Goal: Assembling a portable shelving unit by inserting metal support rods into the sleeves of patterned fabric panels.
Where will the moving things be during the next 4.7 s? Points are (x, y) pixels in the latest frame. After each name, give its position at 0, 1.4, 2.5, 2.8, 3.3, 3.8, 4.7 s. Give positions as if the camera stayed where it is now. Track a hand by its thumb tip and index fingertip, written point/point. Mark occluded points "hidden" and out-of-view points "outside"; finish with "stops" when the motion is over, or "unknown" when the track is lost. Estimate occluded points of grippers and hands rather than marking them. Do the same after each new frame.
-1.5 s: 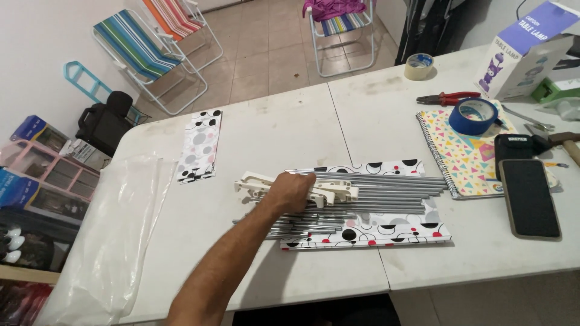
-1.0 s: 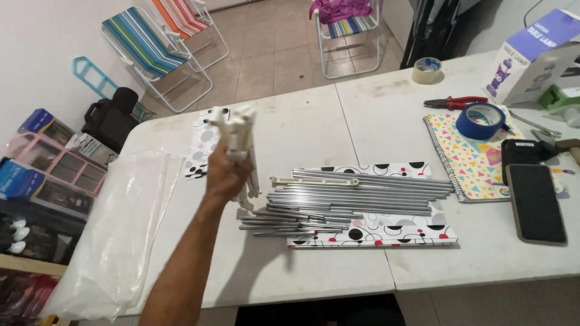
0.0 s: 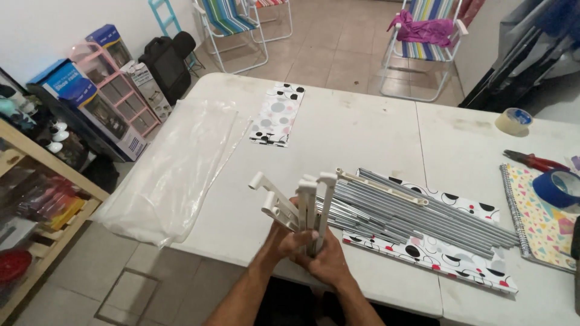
bunch of white plastic connectors: (304, 210) (279, 209) (281, 208) (283, 207) (278, 208) (281, 214) (313, 164)
white plastic connector: (382, 188) (373, 194) (383, 204) (373, 196) (289, 206) (292, 203) hidden
short metal rod: hidden (399, 201) (334, 223) (320, 221) (294, 219) (348, 248) (356, 251)
left hand: (317, 232)/(314, 205) (301, 214)/(301, 206) (296, 215)/(296, 204) (299, 215)/(296, 199) (299, 212)/(299, 199) (297, 217)/(299, 206) (314, 182)/(316, 154)
right hand: (293, 256)/(307, 223) (400, 212)/(402, 211) (330, 226)/(339, 225) (383, 211)/(387, 212) (292, 229)/(292, 220) (355, 261)/(351, 246) (359, 267)/(363, 258)

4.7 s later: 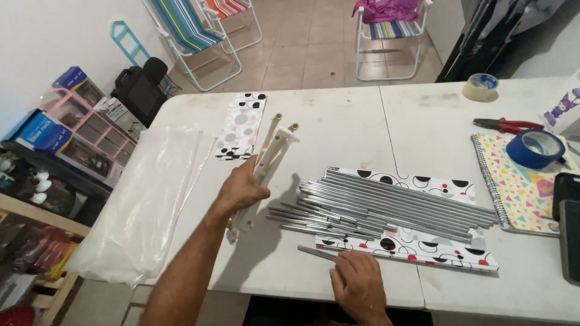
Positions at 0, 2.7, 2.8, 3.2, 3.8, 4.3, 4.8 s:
bunch of white plastic connectors: (263, 177) (450, 122) stops
bundle of long metal rods: (397, 205) (397, 205) (397, 205) (397, 205) (394, 203) (425, 193) (518, 126)
right hand: (332, 270)/(335, 261) (497, 149)/(505, 144) (495, 148)/(500, 142) (416, 186)/(422, 161) (404, 215)/(401, 200) (424, 199)/(418, 196) (444, 169)/(450, 161)

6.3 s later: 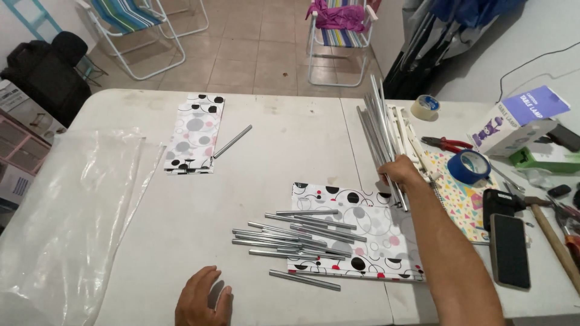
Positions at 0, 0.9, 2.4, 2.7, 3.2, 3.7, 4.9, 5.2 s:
bundle of short metal rods: (297, 235) (297, 235) (311, 245) (315, 246) (307, 248) (309, 258) (310, 214) (285, 167)
left hand: (228, 289)/(218, 273) (227, 289)/(219, 274) (286, 216)/(282, 202) (314, 244)/(300, 208) (300, 255)/(312, 229) (305, 261)/(309, 255) (322, 227)/(321, 223) (288, 181)/(283, 179)
right hand: (383, 174)/(389, 165) (347, 201)/(345, 186) (350, 221)/(331, 207) (352, 221)/(333, 207) (373, 214)/(349, 202) (377, 214)/(353, 202) (372, 214)/(352, 204) (361, 213)/(349, 205)

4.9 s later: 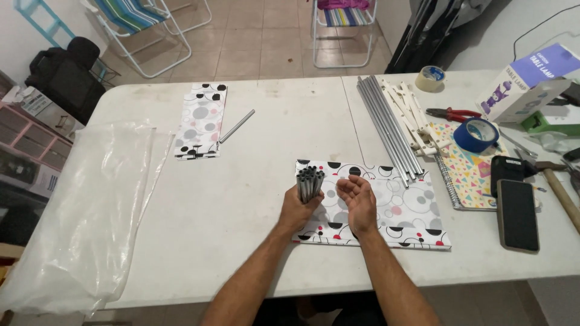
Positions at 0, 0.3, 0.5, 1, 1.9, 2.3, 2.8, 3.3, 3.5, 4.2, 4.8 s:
bundle of short metal rods: (309, 186) (285, 143) (241, 121) (247, 146) (186, 203) (104, 200) (120, 207) stops
stack of patterned fabric panels: (370, 205) (370, 205) (370, 205) (370, 205) (370, 205) (370, 205) (370, 205) (370, 205) (370, 205) (338, 197) (309, 182)
left hand: (322, 198)/(321, 194) (288, 156)/(283, 155) (235, 131)/(236, 128) (240, 156)/(240, 151) (185, 215)/(183, 205) (105, 211)/(101, 201) (144, 208)/(104, 196) (144, 200)/(106, 190) (207, 220)/(182, 195) (315, 268)/(310, 241) (314, 251)/(312, 233)
right hand: (372, 183)/(352, 176) (361, 183)/(349, 177) (352, 185)/(345, 178) (346, 183)/(342, 178) (344, 185)/(342, 179) (344, 186)/(340, 179) (344, 186)/(342, 180) (339, 187)/(337, 180) (371, 198)/(372, 186) (366, 264)/(384, 249) (357, 217)/(357, 200)

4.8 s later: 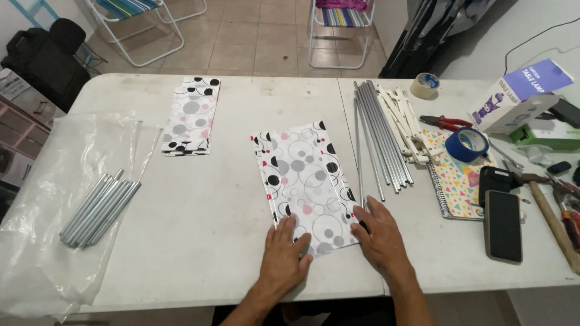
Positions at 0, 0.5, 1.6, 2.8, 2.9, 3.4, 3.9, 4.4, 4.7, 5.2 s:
stack of patterned fabric panels: (306, 187) (301, 132) (293, 125) stops
patterned fabric panel: hidden hidden (253, 211) (238, 257) (238, 256) (239, 257) (239, 257) (238, 257) (240, 259) (258, 268)
long metal rod: (359, 154) (362, 160) (362, 162) (381, 244) (384, 255) (384, 260) (384, 262) (386, 263) (420, 268) (358, 240)
left hand: (309, 259)/(308, 240) (277, 181)/(284, 173) (192, 214)/(197, 217) (308, 222)/(309, 222) (308, 223)/(310, 221) (309, 222)/(311, 221) (307, 222)/(310, 222) (308, 224)/(311, 226) (317, 225)/(318, 225) (343, 234)/(335, 240)
right hand: (355, 225)/(355, 207) (370, 215)/(379, 209) (369, 210)/(378, 218) (425, 278)/(423, 276) (428, 289)/(426, 285) (430, 291)/(429, 291) (430, 293)/(428, 292) (428, 288)/(427, 286) (438, 281)/(441, 275) (375, 246)/(376, 238)

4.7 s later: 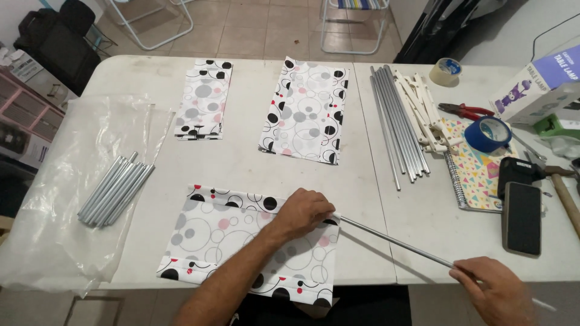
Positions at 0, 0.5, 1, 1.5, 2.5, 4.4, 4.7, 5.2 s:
patterned fabric panel: (252, 245) (270, 254) (275, 250) (277, 250) (265, 206) (277, 226) (278, 224) (282, 215)
long metal rod: (435, 259) (373, 230) (321, 213) (292, 204) (288, 177) stops
long metal rod: (385, 133) (385, 133) (385, 133) (385, 133) (383, 132) outside (389, 304) (278, 247)
left hand: (330, 213)/(331, 213) (356, 223)/(348, 228) (335, 212)/(330, 216) (335, 209)/(335, 213) (326, 221)/(329, 212) (335, 282)/(332, 275) (335, 284)/(332, 277) (343, 259)/(334, 260)
right hand: (452, 273)/(454, 267) (388, 236)/(389, 227) (407, 222)/(408, 223) (373, 212)/(366, 206) (388, 191)/(393, 185) outside outside (354, 265)/(351, 256)

